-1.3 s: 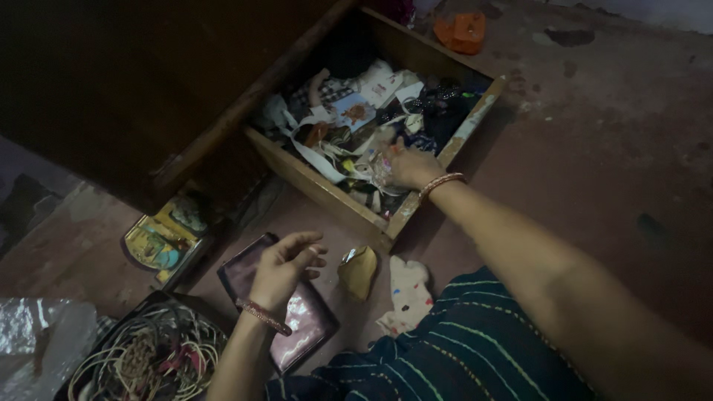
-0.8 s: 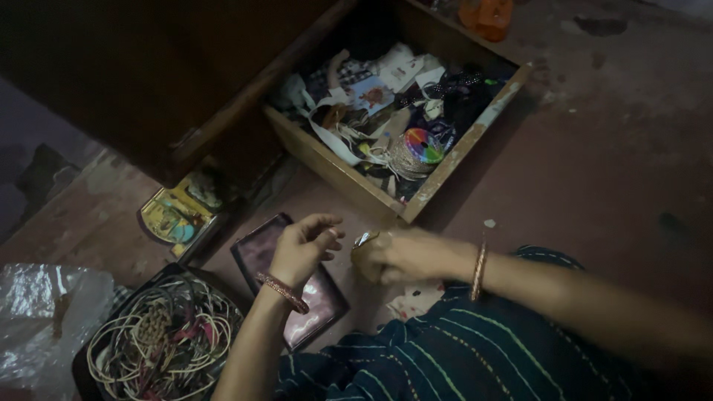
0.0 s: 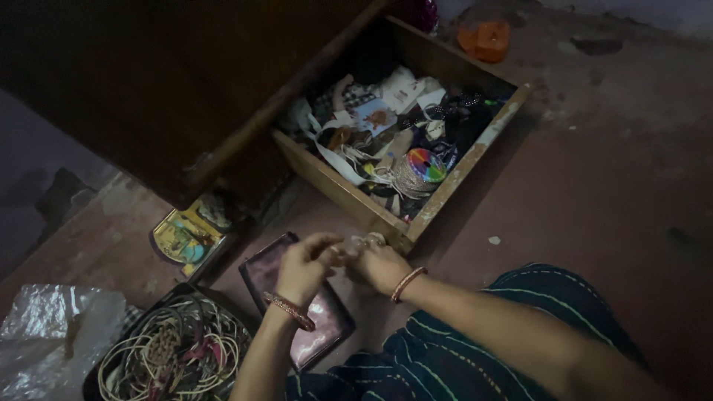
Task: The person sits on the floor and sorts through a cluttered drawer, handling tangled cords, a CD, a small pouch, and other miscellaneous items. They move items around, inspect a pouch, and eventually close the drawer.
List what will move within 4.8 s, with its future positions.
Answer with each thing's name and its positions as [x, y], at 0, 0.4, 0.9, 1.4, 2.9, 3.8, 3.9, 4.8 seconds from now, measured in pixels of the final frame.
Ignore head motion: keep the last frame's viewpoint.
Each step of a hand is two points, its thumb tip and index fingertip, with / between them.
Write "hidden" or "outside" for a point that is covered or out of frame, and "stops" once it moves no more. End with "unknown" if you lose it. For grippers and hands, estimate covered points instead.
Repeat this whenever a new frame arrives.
wooden drawer: [399, 134] [399, 134] [399, 134] [399, 134] [399, 134] [400, 163] [400, 164] [393, 157]
glossy maroon purse: [297, 303] [297, 303] [302, 290] [310, 254] [380, 137] stops
beige polka-dot cloth: [355, 254] [343, 133] [374, 186] stops
left hand: [333, 250]/[341, 238] [241, 218]/[245, 204] [287, 257]/[279, 254] [289, 251]/[282, 251] [413, 233]/[423, 239] [419, 259]/[416, 227] [417, 281]/[419, 244] [365, 310]/[373, 269]
right hand: [357, 269]/[353, 259] [333, 164]/[328, 123] [313, 275]/[329, 263] [322, 245]/[325, 248] [520, 199]/[515, 196] [482, 202]/[454, 204] [485, 201]/[452, 200] [476, 178]/[457, 176]

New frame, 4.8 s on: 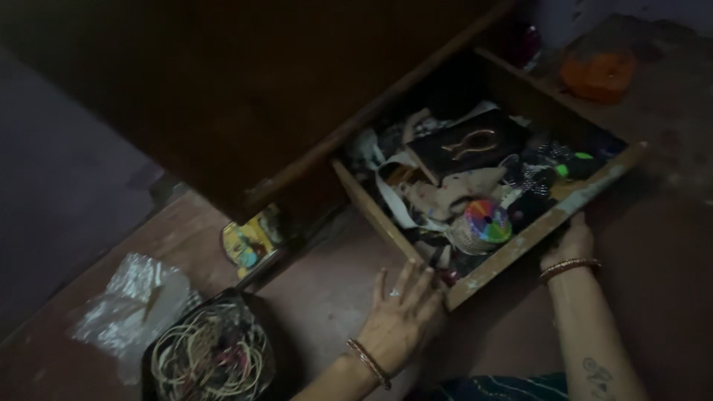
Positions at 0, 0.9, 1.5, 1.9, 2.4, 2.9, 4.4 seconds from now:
wooden drawer: [481, 178] [451, 145] [442, 157] [434, 153] [434, 112] [430, 119] [413, 122]
left hand: [422, 329]/[438, 289] [452, 276]/[454, 234] [427, 258]/[444, 217] [456, 244]/[475, 210] [403, 194]/[422, 164] [397, 177]/[422, 141] [442, 202]/[424, 155]
right hand: [579, 212]/[556, 205] [540, 198]/[508, 221] [513, 207]/[491, 207] [532, 213]/[501, 208] [440, 193]/[422, 194] [455, 214]/[459, 209] [430, 227]/[388, 218]

